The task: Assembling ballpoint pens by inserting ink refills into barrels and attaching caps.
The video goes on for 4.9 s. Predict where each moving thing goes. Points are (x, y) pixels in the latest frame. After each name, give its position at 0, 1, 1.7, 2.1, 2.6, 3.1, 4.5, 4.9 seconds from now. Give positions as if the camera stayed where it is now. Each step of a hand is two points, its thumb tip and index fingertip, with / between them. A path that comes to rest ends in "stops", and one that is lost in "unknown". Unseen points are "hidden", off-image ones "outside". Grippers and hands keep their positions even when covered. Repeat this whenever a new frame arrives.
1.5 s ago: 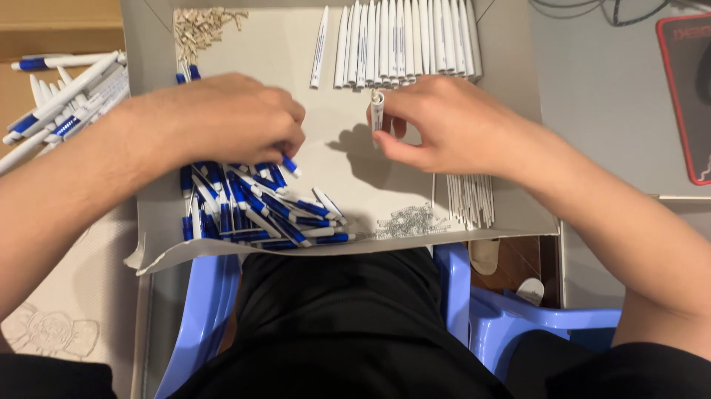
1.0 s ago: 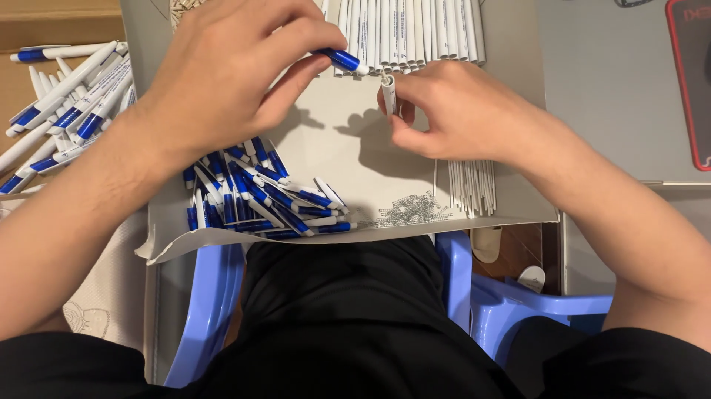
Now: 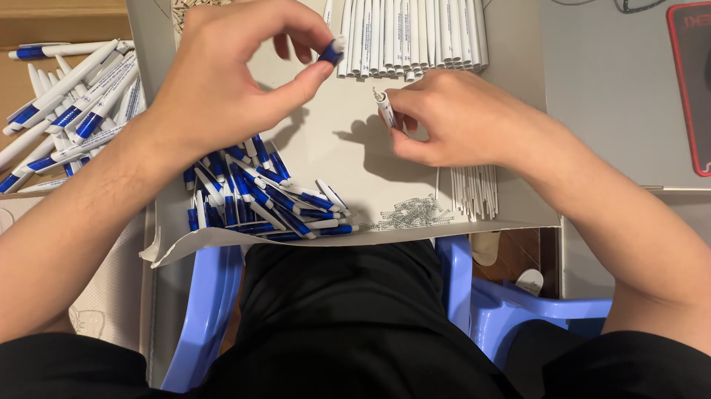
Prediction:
white pen barrel: (387, 112) (384, 127) (388, 106) (382, 103) (384, 102) (387, 97) (386, 110) (378, 107)
blue pen cap with white clip: (332, 52) (344, 93) (326, 85) (329, 108) (327, 109) (330, 100) hidden (326, 107)
left hand: (326, 64)/(325, 47) (349, 104)/(352, 86) (331, 99)/(336, 81) (327, 123)/(345, 116) (332, 120)/(347, 108) (347, 108)/(351, 100) (340, 100)/(324, 110) (350, 118)/(348, 102)
right hand: (397, 133)/(418, 132) (393, 143)/(417, 138) (394, 117)/(401, 119) (383, 112)/(365, 94) (384, 105)/(385, 99) (382, 103)/(379, 94) (386, 120)/(381, 102) (386, 108)/(389, 113)

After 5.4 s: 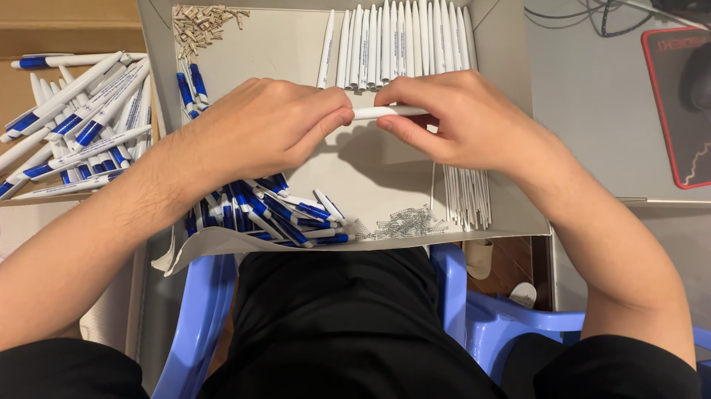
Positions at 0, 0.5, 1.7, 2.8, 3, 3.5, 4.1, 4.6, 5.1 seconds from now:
white pen barrel: (384, 112) (388, 116) (372, 119) (374, 120) (375, 121) (373, 121) (373, 123) (364, 100) (259, 106)
left hand: (344, 117)/(329, 125) (350, 123)/(344, 113) (351, 132)/(344, 115) (353, 141)/(344, 113) (349, 132)/(333, 126) (350, 137)/(340, 115) (347, 139)/(336, 119) (324, 114)/(319, 94) unknown
right hand: (383, 123)/(380, 114) (383, 124)/(383, 118) (387, 118)/(403, 133) (385, 125)/(388, 125) (384, 125)/(389, 127) (383, 129)/(386, 130) (386, 127)/(398, 138) (396, 112)/(376, 99) (410, 103)/(408, 108)

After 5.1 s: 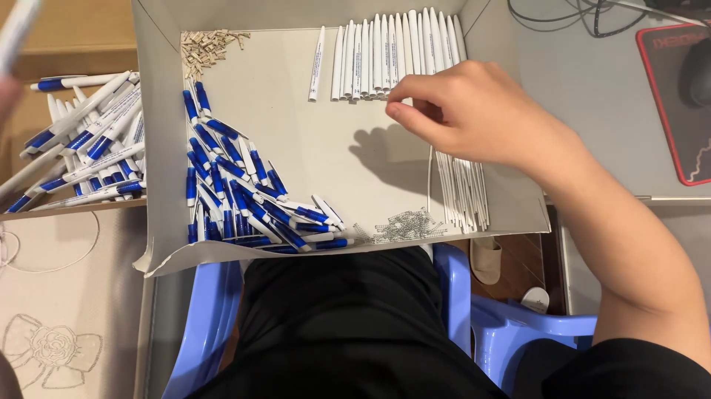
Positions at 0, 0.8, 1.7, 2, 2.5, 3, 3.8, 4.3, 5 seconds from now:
white pen barrel: (254, 117) (131, 128) stops
thin white ink refill: (430, 177) (430, 177) (430, 177) (430, 177) (430, 177) (430, 177) (416, 167) (403, 149) (396, 133)
right hand: (397, 109)/(396, 114) (449, 151)/(450, 164) (429, 172)/(434, 161) (427, 169)/(427, 165) (421, 168)/(421, 160) (416, 177)/(430, 163) (419, 169)/(428, 165) (416, 163)/(425, 160) (416, 148)/(419, 148)

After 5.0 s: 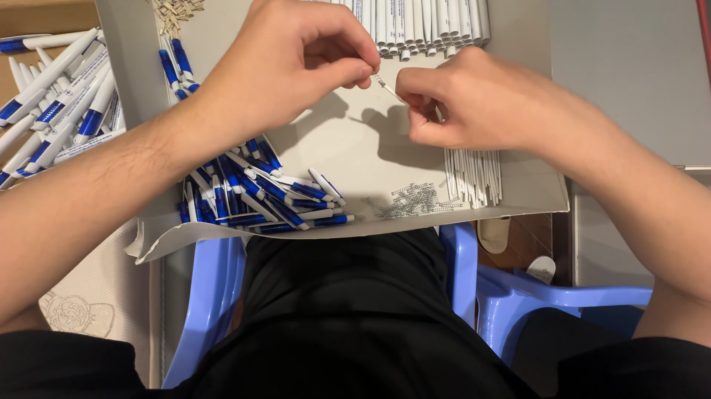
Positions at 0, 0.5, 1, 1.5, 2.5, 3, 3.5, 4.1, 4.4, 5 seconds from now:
thin white ink refill: (402, 101) (401, 96) (402, 76) (401, 82) (402, 84) (400, 90) (398, 93) (403, 100) (430, 81) (466, 50)
small metal spring: (377, 78) (385, 85) (394, 66) (391, 70) (393, 73) (390, 80) (385, 83) (389, 93) hidden hidden
white pen barrel: (314, 13) (314, 13) (314, 13) (314, 13) (314, 13) (332, 30) (349, 46) (359, 83) (368, 86) (366, 69)
left hand: (366, 66)/(373, 69) (380, 87)/(379, 82) (358, 124)/(332, 113) (362, 218)/(366, 216) (340, 99)/(343, 101) unknown
right hand: (427, 116)/(429, 117) (420, 105)/(415, 102) (413, 85)/(412, 90) (414, 91)/(415, 96) (417, 94)/(415, 97) (417, 97)/(417, 102) (419, 99)/(418, 101) (418, 101)/(419, 105) (408, 85)/(399, 73) (432, 56)/(459, 3)

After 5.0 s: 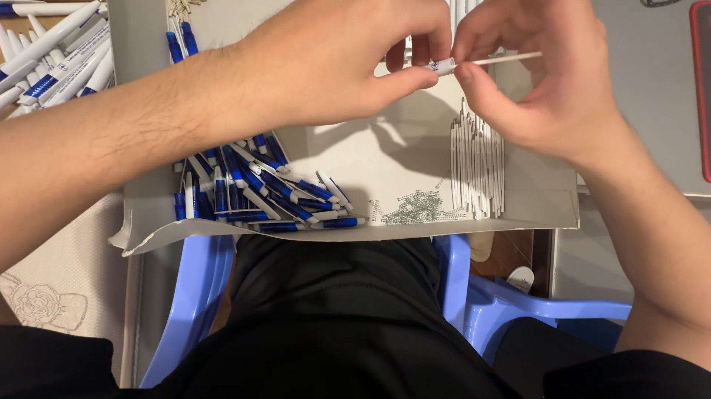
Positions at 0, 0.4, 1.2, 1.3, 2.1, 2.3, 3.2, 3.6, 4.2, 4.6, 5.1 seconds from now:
white pen barrel: (428, 69) (425, 67) (424, 81) (423, 82) (421, 86) (419, 87) (418, 99) stops
left hand: (433, 79)/(426, 71) (424, 72)/(424, 63) (282, 79)/(284, 94) (288, 77)/(292, 92) (347, 54)/(362, 60) (364, 54)/(382, 56) (423, 69)/(426, 77) (381, 86)/(406, 81) (417, 69)/(399, 71) (423, 77)/(408, 75) (411, 83)/(446, 64)
right hand: (458, 63)/(495, 13) (431, 85)/(445, 57) (422, 97)/(443, 102) (421, 99)/(440, 105) (422, 104)/(440, 108) (421, 106)/(441, 109) (422, 120)/(436, 122) stops

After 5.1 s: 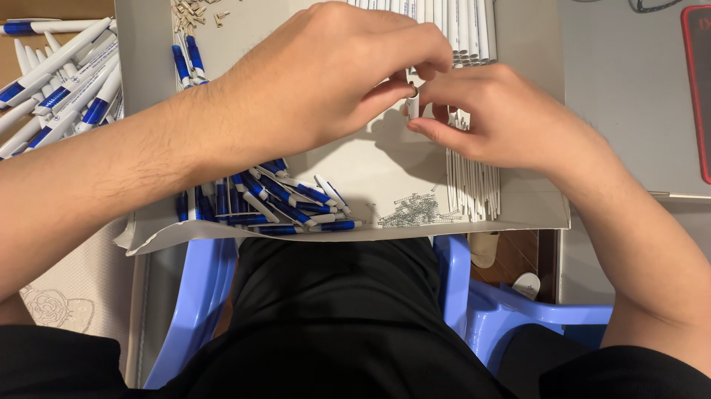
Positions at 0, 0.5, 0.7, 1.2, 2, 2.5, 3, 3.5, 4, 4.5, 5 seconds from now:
white pen barrel: (413, 105) (415, 102) (412, 103) (413, 103) (449, 55) (411, 98) (408, 103) (414, 95) (433, 36) (398, 66) (397, 64)
small beige plastic plunger: (412, 89) (414, 83) (411, 84) (412, 82) (468, 2) (403, 78) (399, 85) hidden hidden hidden hidden
blue pen cap with white clip: (332, 194) (332, 194) (332, 194) (342, 205) (352, 91) (364, 49) (370, 53) (373, 57) (362, 34) (334, 63) hidden
left hand: (402, 93)/(433, 75) (344, 161)/(344, 146) (336, 191)/(326, 186) (339, 194)/(328, 197) (357, 98)/(363, 87) (361, 48)/(364, 28) (364, 49)/(367, 27) (367, 66)/(368, 41) (355, 46)/(366, 24) (350, 82)/(357, 58) (348, 59)/(346, 71)
right hand: (415, 127)/(429, 124) (414, 121)/(437, 120) (412, 121)/(438, 123) (413, 121)/(434, 124) (433, 69)/(434, 73) (415, 114)/(441, 124) (414, 120)/(438, 129) (417, 110)/(428, 116) (438, 40)/(410, 31) (394, 73)/(370, 56) (390, 71)/(381, 58)

